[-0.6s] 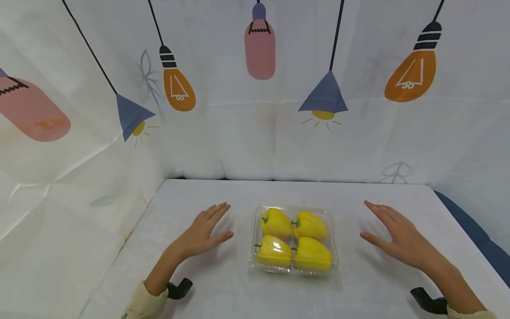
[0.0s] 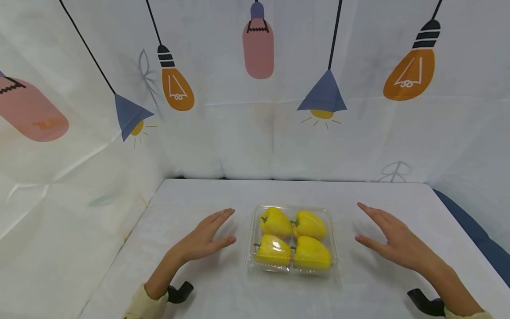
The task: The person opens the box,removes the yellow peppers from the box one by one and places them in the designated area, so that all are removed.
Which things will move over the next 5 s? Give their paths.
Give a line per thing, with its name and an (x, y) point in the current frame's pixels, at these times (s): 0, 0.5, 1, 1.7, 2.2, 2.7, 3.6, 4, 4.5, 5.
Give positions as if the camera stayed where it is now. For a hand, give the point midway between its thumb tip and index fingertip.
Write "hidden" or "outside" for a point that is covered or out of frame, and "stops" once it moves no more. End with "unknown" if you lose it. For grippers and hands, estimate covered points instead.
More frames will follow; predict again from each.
left hand: (234, 227) (238, 232) (241, 235) (246, 239) (248, 241) (249, 242) (248, 244) stops
right hand: (360, 224) (353, 231) (348, 238) (343, 245) (339, 251) stops

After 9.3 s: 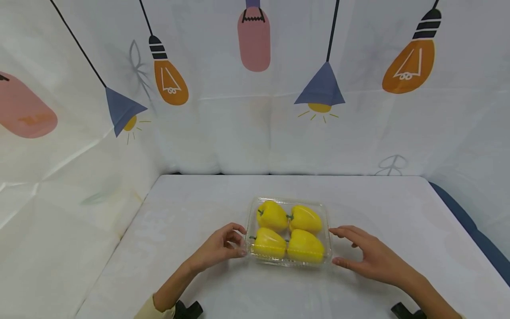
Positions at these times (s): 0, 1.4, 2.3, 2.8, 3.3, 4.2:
right hand: (333, 250) (338, 273) (338, 272) (338, 270) (340, 261) (350, 216)

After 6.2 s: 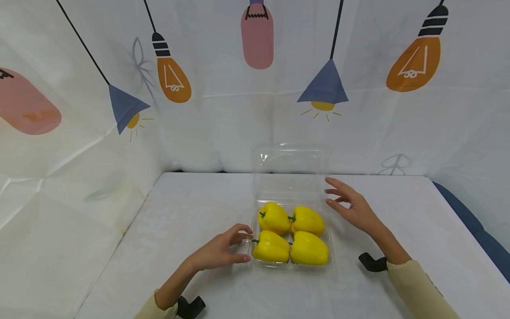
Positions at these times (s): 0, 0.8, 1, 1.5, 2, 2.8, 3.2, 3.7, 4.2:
right hand: (330, 192) (326, 198) (327, 200) (326, 202) (334, 201) (324, 223) (321, 232) (316, 242) (313, 248)

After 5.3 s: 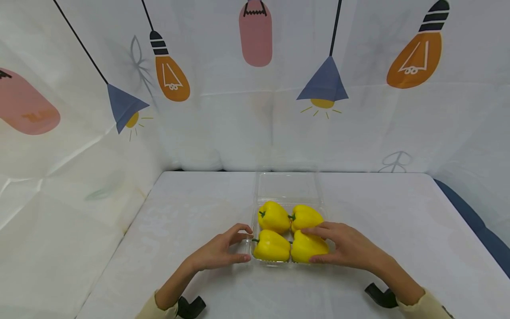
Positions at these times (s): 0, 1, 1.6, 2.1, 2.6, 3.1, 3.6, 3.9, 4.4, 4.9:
yellow bell pepper: (310, 246) (311, 246) (313, 246) (314, 244) (318, 240) (325, 233) (336, 223) (340, 218) (346, 214) (349, 212)
right hand: (308, 249) (312, 247) (315, 245) (317, 242) (324, 238) (332, 231) (344, 222) (348, 216) (354, 210) (356, 208)

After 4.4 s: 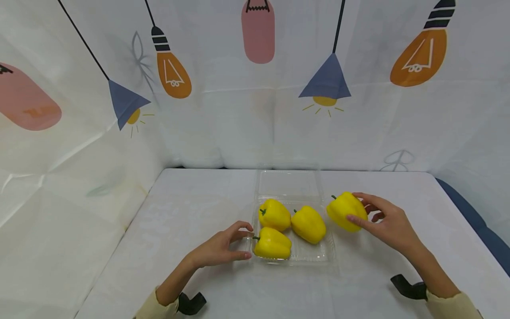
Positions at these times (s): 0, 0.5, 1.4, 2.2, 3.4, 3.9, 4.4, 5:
right hand: (355, 209) (358, 207) (357, 211) (359, 212) (344, 214) (328, 219) (315, 227) (298, 237)

